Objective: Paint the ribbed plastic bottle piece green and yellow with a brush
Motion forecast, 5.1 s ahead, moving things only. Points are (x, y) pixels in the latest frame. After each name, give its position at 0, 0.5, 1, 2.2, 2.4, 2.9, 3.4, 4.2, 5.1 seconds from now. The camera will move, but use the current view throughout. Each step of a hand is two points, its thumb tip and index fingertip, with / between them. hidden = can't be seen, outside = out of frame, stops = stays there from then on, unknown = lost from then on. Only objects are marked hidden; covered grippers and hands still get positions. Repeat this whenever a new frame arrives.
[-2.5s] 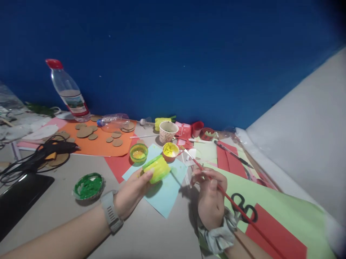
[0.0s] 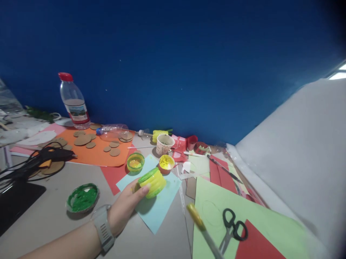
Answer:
yellow and green ribbed plastic bottle piece: (153, 183) (154, 185) (158, 199) (148, 154) (153, 136) (151, 136) (152, 136) (153, 137) (154, 139)
long red paintbrush: hidden hidden (211, 190) (201, 190) (200, 189) (191, 200) (188, 196) (190, 195) (191, 192)
left hand: (151, 182)/(158, 177) (152, 185)/(158, 178) (159, 207)/(161, 188) (141, 152)/(159, 144) (150, 130)/(159, 133) (151, 132)/(153, 137) (154, 132)/(154, 137) (154, 133)/(155, 137) (155, 135)/(156, 140)

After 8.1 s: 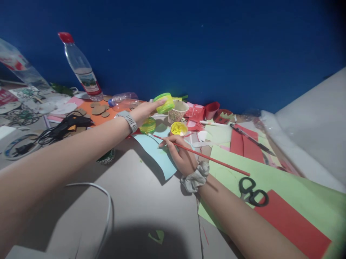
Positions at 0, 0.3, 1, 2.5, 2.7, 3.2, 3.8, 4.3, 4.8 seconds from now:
yellow and green ribbed plastic bottle piece: hidden hidden (164, 103) (163, 102) (163, 102) (160, 100) (159, 99) (158, 98) hidden
long red paintbrush: (198, 153) (200, 154) (197, 154) (194, 163) (199, 165) (186, 163) (199, 165) (186, 165) (196, 164)
right hand: (168, 141)/(163, 145) (169, 140)/(164, 143) (166, 142)/(161, 144) (166, 145)/(160, 147) (167, 144)/(161, 146) (163, 146)/(158, 147) (166, 144)/(160, 145) (162, 147)/(155, 147) (167, 145)/(161, 144)

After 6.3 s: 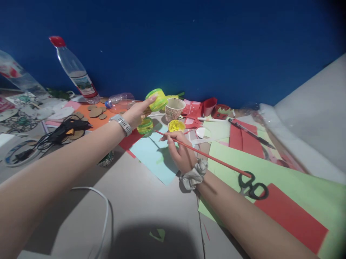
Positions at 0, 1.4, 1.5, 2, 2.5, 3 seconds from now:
yellow and green ribbed plastic bottle piece: (157, 99) (154, 99) (155, 99) (154, 102) (154, 106) (148, 105)
long red paintbrush: (200, 153) (192, 153) (203, 154) (196, 153) (198, 153) (201, 148)
left hand: (158, 94)/(159, 102) (152, 94)/(157, 100) (152, 94)/(157, 100) (150, 95)/(157, 101) (149, 96)/(158, 103) (143, 93)/(156, 102)

